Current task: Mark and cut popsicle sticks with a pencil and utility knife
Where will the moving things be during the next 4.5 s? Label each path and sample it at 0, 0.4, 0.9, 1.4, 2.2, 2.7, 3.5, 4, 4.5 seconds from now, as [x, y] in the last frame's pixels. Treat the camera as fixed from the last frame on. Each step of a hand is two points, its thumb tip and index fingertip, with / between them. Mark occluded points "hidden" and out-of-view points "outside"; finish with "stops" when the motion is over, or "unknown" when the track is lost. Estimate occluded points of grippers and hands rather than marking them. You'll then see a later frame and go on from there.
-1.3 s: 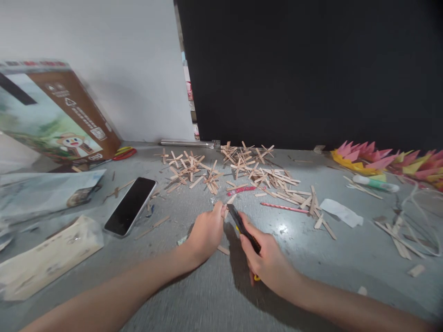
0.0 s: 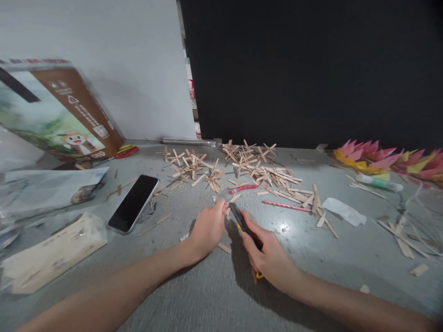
yellow and black utility knife: [246, 231] [246, 230] [243, 232] [246, 230] [253, 227] [253, 230] [256, 230] [256, 231] [258, 227]
wooden popsicle stick: [231, 201] [231, 200] [229, 197] [229, 197] [240, 218] stops
left hand: [223, 205]/[224, 217] [226, 201]/[223, 218] [225, 198]/[221, 216] [224, 198]/[221, 215] [240, 220]/[236, 228] [241, 216]/[237, 229] [241, 216]/[237, 229] [241, 216]/[238, 230] [241, 220]/[240, 228]
right hand: [239, 234]/[239, 213] [241, 231]/[238, 211] [240, 236]/[239, 209] [242, 232]/[237, 209] [256, 222]/[240, 215] [259, 222]/[241, 214] [260, 223]/[245, 219] [258, 222]/[244, 219] [253, 222]/[245, 218]

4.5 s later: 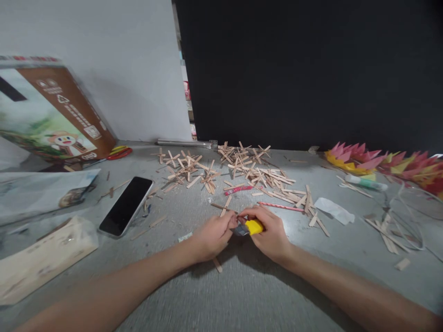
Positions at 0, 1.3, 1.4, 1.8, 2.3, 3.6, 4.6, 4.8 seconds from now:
yellow and black utility knife: [253, 227] [249, 228] [249, 228] [248, 226] [255, 228] [254, 216] [251, 215] [250, 216]
wooden popsicle stick: [237, 219] hidden hidden hidden [232, 204] [225, 199] stops
left hand: [236, 221]/[235, 229] [236, 233]/[234, 240] [236, 233]/[235, 239] [240, 227]/[240, 233] [234, 207]/[230, 221] [224, 204]/[225, 215] [224, 206]/[225, 218] [223, 208]/[223, 219]
right hand: [248, 223]/[241, 218] [243, 227]/[241, 223] [243, 227]/[241, 224] [245, 227]/[239, 224] [249, 226]/[242, 222] [252, 220]/[245, 207] [253, 218]/[241, 204] [253, 220]/[241, 204]

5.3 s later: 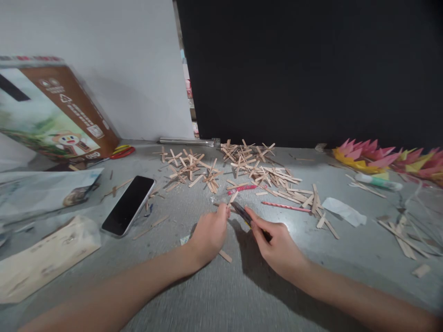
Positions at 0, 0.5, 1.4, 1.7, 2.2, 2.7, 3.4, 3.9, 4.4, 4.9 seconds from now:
yellow and black utility knife: [251, 222] [250, 223] [249, 231] [247, 228] [250, 224] [259, 228] [257, 232] [254, 226] [252, 231] [264, 215]
wooden popsicle stick: [230, 201] [230, 201] [228, 200] [226, 199] [227, 199] [238, 207] [237, 222] [239, 220] [240, 211] [238, 217]
left hand: [224, 214]/[226, 221] [222, 216]/[224, 219] [225, 205]/[222, 221] [225, 200]/[221, 218] [225, 201]/[222, 217] [236, 221]/[235, 230] [241, 234]/[237, 245] [240, 230]/[236, 246] [240, 225]/[234, 236] [240, 218]/[242, 233]
right hand: [252, 226]/[241, 211] [250, 224]/[243, 213] [246, 222]/[240, 210] [243, 228]/[238, 209] [247, 229]/[237, 211] [259, 224]/[248, 221] [259, 227]/[246, 226] [253, 227]/[245, 223] [254, 230]/[245, 226] [251, 211]/[251, 210]

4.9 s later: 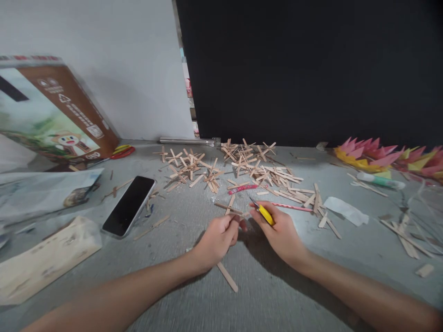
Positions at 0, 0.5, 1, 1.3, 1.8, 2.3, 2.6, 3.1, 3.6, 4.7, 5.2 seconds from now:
yellow and black utility knife: [265, 215] [263, 222] [255, 241] [268, 219] [256, 215] [255, 217] [253, 218] [254, 222] [252, 228] [251, 226] [250, 220]
wooden popsicle stick: [239, 217] [229, 212] [235, 214] [222, 199] [226, 199] [228, 200] [229, 200] [229, 200] [231, 201] [228, 198] [226, 198]
left hand: [241, 218]/[243, 233] [238, 207]/[234, 220] [247, 220]/[244, 230] [233, 205]/[232, 207] [233, 203]/[229, 191] [233, 205]/[231, 193] [231, 205]/[232, 194] [233, 204]/[233, 196] [229, 208]/[231, 195] [229, 200]/[229, 199] [227, 198]/[225, 204]
right hand: [253, 211]/[252, 209] [248, 221]/[253, 224] [253, 236]/[247, 236] [261, 222]/[260, 210] [258, 219]/[246, 205] [257, 220]/[245, 204] [256, 224]/[243, 207] [255, 225]/[243, 208] [253, 231]/[243, 212] [250, 229]/[240, 211] [254, 229]/[239, 213]

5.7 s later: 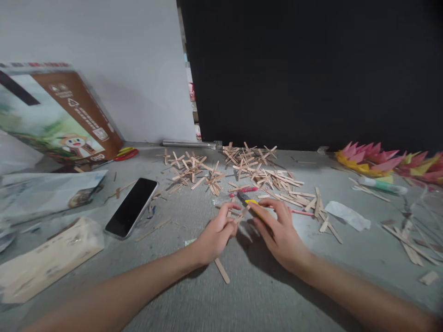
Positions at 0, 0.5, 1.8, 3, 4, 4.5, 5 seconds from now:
wooden popsicle stick: [239, 218] [243, 231] [248, 218] [250, 221] [249, 219] [248, 213] [249, 211]
left hand: [239, 220]/[240, 213] [244, 233]/[247, 227] [242, 222]/[239, 223] [246, 224]/[243, 237] [245, 224]/[246, 232] [221, 212]/[222, 202] [230, 217]/[233, 210]
right hand: [257, 221]/[248, 206] [251, 232]/[247, 235] [259, 221]/[254, 213] [260, 220]/[254, 216] [259, 218]/[254, 214] [266, 214]/[262, 213] [267, 211]/[264, 211]

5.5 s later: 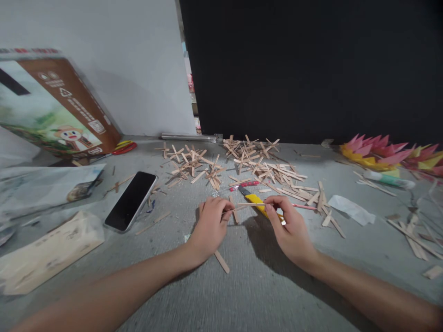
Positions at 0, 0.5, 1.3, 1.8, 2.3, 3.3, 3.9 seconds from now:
wooden popsicle stick: [249, 206] [250, 207] [251, 205] [252, 207] [251, 218] [250, 229] [254, 234]
popsicle stick cross: [235, 211] [236, 206] [239, 208] [239, 208] [237, 210] [239, 216] [239, 220]
left hand: [230, 211]/[234, 212] [228, 206]/[235, 205] [230, 207]/[237, 209] [230, 207]/[237, 210] [228, 207]/[236, 212] [231, 211]/[238, 218] [234, 216]/[238, 222]
right hand: [268, 205]/[265, 205] [266, 206]/[263, 208] [266, 205]/[263, 203] [263, 206]/[260, 208] [266, 209]/[260, 209] [268, 216]/[259, 218] [263, 220]/[254, 220]

